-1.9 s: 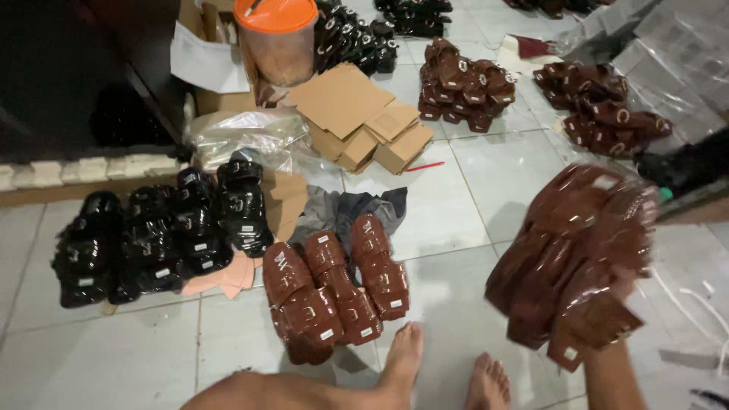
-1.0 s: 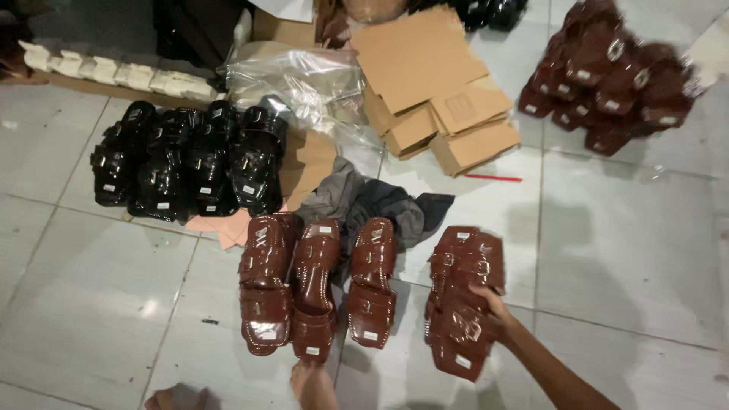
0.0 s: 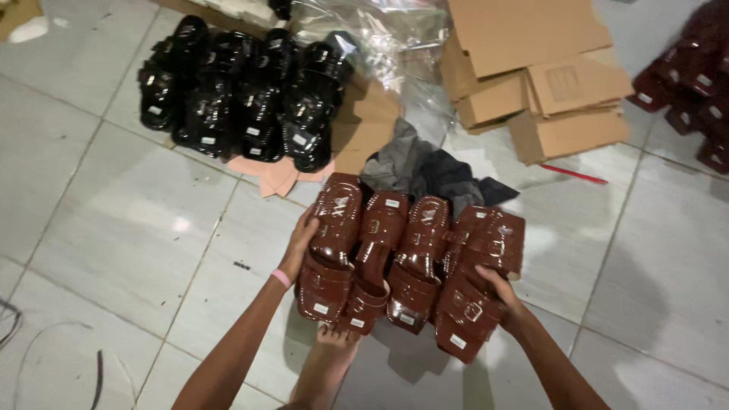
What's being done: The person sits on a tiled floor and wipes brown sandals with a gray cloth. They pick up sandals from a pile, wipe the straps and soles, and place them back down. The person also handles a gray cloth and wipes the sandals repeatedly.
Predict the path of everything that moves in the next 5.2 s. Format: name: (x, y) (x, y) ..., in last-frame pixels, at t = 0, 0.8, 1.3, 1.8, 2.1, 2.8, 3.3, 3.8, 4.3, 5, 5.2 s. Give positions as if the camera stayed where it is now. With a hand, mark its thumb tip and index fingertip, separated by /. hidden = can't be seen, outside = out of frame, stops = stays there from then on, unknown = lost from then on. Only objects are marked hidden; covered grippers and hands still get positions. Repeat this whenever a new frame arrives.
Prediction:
stack of brown buckle sandals: (478, 279) (628, 298) outside stops
gray cloth: (431, 173) (431, 173) (431, 173) (431, 173) (431, 173) outside outside hidden outside outside outside
left hand: (313, 220)/(316, 207) (431, 225)/(402, 207) (531, 253)/(513, 236) outside outside outside outside unknown
right hand: (481, 269)/(472, 267) (676, 300)/(631, 277) outside outside outside outside outside outside outside outside unknown

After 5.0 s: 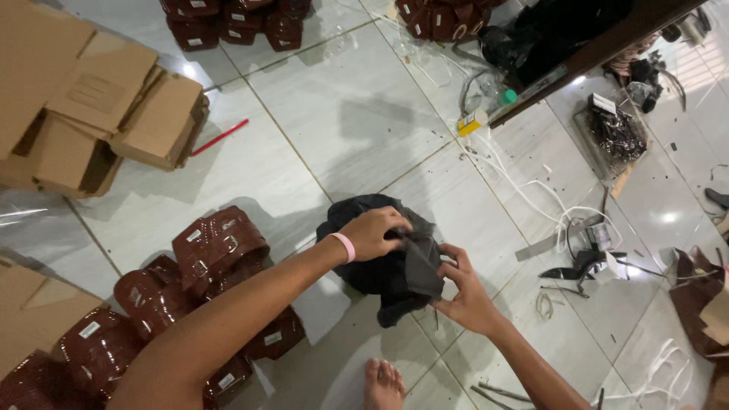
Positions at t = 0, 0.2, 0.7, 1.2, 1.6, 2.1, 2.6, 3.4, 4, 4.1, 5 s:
gray cloth: (385, 260) (381, 262) (391, 281) (361, 296) (364, 288) (377, 267) (424, 254) (378, 247) (349, 239) (346, 236) (394, 104)
left hand: (407, 245)/(412, 228) (408, 243)/(404, 234) (400, 282)/(384, 246) (376, 315)/(395, 285) (344, 264)/(337, 251) (381, 258)/(384, 238) (374, 212)/(382, 202) (60, 106)/(51, 90) (150, 234)/(77, 222) (242, 309)/(168, 311) (361, 133)/(321, 106)
right hand: (428, 298)/(430, 277) (439, 301)/(447, 283) (481, 297)/(489, 297) (405, 284)/(402, 282) (434, 288)/(455, 285) (476, 281)/(458, 265) (496, 272)/(478, 247) (413, 216)/(412, 204) (377, 192)/(371, 177) (378, 194)/(372, 178) (373, 77)/(354, 79)

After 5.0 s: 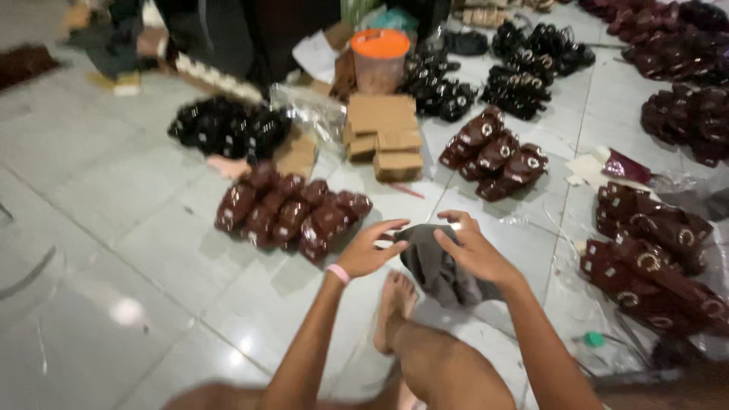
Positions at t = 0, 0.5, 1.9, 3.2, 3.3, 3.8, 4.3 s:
gray cloth: (442, 268) (452, 288) (447, 321) (486, 351) (483, 348) (465, 363) outside
left hand: (403, 248)/(405, 225) (409, 330)/(420, 298) (415, 364)/(410, 359) (425, 324)/(424, 315) (417, 319)/(419, 308) (436, 318)/(429, 324) (367, 250)/(344, 220)
right hand: (438, 238)/(438, 238) (446, 326)/(436, 308) (472, 379)/(469, 376) (418, 341)/(432, 318) (416, 335)/(424, 319) (464, 383)/(460, 373) outside

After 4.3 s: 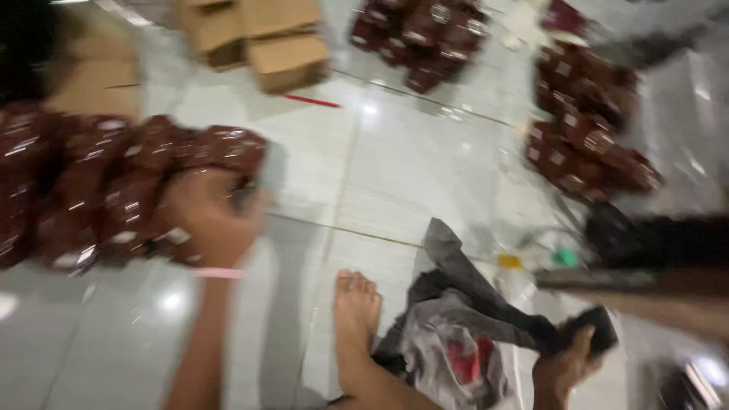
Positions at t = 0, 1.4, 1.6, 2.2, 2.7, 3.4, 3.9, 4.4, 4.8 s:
gray cloth: (467, 330) (462, 287) (457, 285) (469, 284) (460, 287) (454, 294) (445, 297) (428, 298) (434, 296)
brown buckle sandal: hidden (201, 146) (207, 152) (216, 87) (222, 158) (314, 325) (316, 309) (213, 274) (262, 266)
brown buckle sandal: hidden hidden hidden (218, 96) (232, 163) (315, 303) (317, 290) (221, 241) (270, 279)
clear bottle with green cap and yellow label: (536, 261) (536, 261) (536, 261) (538, 242) (534, 243) (502, 210) (424, 208) (397, 202) (400, 205)
left hand: (275, 206)/(223, 171) (226, 157)/(168, 125) (233, 145)/(181, 120) (212, 79)/(187, 73) (210, 154)/(200, 138) (297, 314)/(297, 293) (309, 294)/(302, 272) (180, 264)/(209, 238) (247, 272)/(244, 242)
right hand: (594, 325)/(581, 323) (545, 247)/(568, 252) (542, 244)/(564, 249) (537, 237)/(557, 238) (528, 227)/(551, 230) (514, 212)/(499, 209) (449, 201)/(486, 188) (406, 202)/(427, 189) (407, 208)/(423, 195)

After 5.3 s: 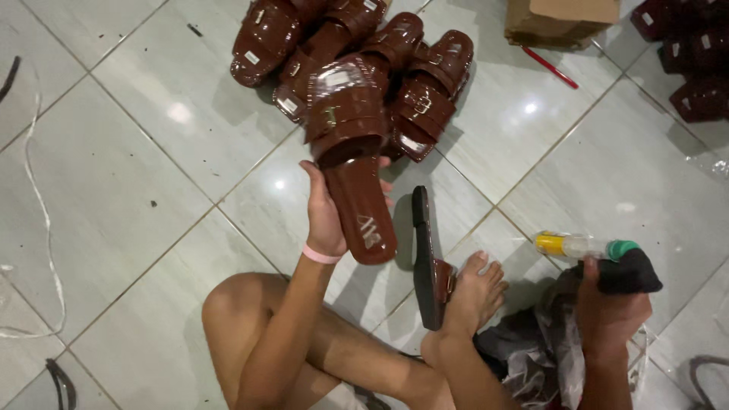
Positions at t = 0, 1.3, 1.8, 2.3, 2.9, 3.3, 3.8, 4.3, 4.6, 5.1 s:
gray cloth: (552, 330) (539, 327) (544, 334) (542, 328) (550, 326) (546, 322) (549, 320) (546, 317) (542, 318) (542, 321)
brown buckle sandal: (352, 157) (445, 238) (454, 245) (437, 237) (431, 237) (432, 243) (437, 242) (441, 245) (427, 243) (418, 241)
left hand: (300, 164)/(374, 155) (391, 211)/(458, 222) (398, 219)/(459, 221) (405, 223)/(451, 246) (392, 223)/(431, 233) (401, 236)/(414, 247) (416, 241)/(414, 259) (415, 231)/(420, 257) (389, 218)/(435, 237) (373, 207)/(430, 235)
right hand: (590, 264)/(610, 266) (471, 304)/(474, 288) (458, 310)/(463, 299) (448, 350)/(447, 340) (478, 325)/(478, 310) (490, 267)/(502, 264) (487, 263)/(494, 256) (446, 292)/(467, 278) (479, 280)/(508, 286) (468, 285)/(493, 286)

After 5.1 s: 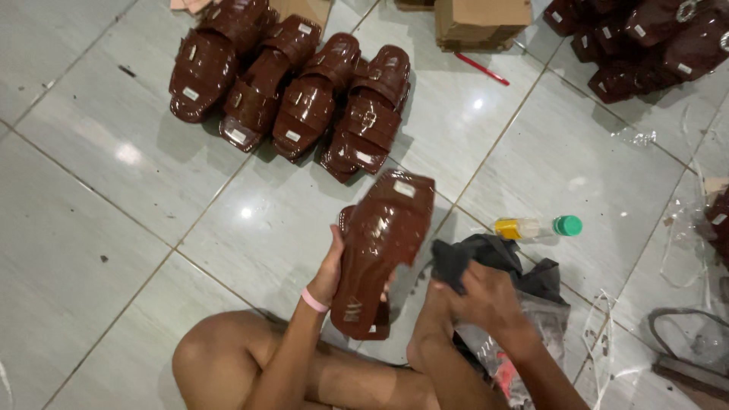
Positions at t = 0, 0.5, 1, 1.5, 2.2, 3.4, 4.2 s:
gray cloth: (507, 307) (510, 316) (508, 308) (513, 302) (505, 288) (511, 315) (509, 300)
brown buckle sandal: (380, 251) (392, 258) (373, 260) (371, 264) (302, 242) (290, 234) (290, 234)
brown buckle sandal: (359, 271) (359, 271) (359, 271) (359, 271) (359, 271) (393, 258) (371, 253)
clear bottle with green cap and yellow label: (536, 228) (536, 228) (536, 228) (536, 228) (536, 228) (536, 228) (563, 216)
left hand: (331, 224)/(391, 243) (352, 235)/(390, 249) (379, 285)/(351, 217) (360, 287)/(355, 233) (325, 263)/(287, 231) (354, 296)/(350, 241) (361, 273)/(352, 231)
right hand: (436, 284)/(458, 282) (457, 259)/(481, 239) (415, 252)/(427, 226) (422, 249)/(407, 234) (430, 275)/(427, 256) (472, 264)/(480, 248) (596, 217)/(642, 234)

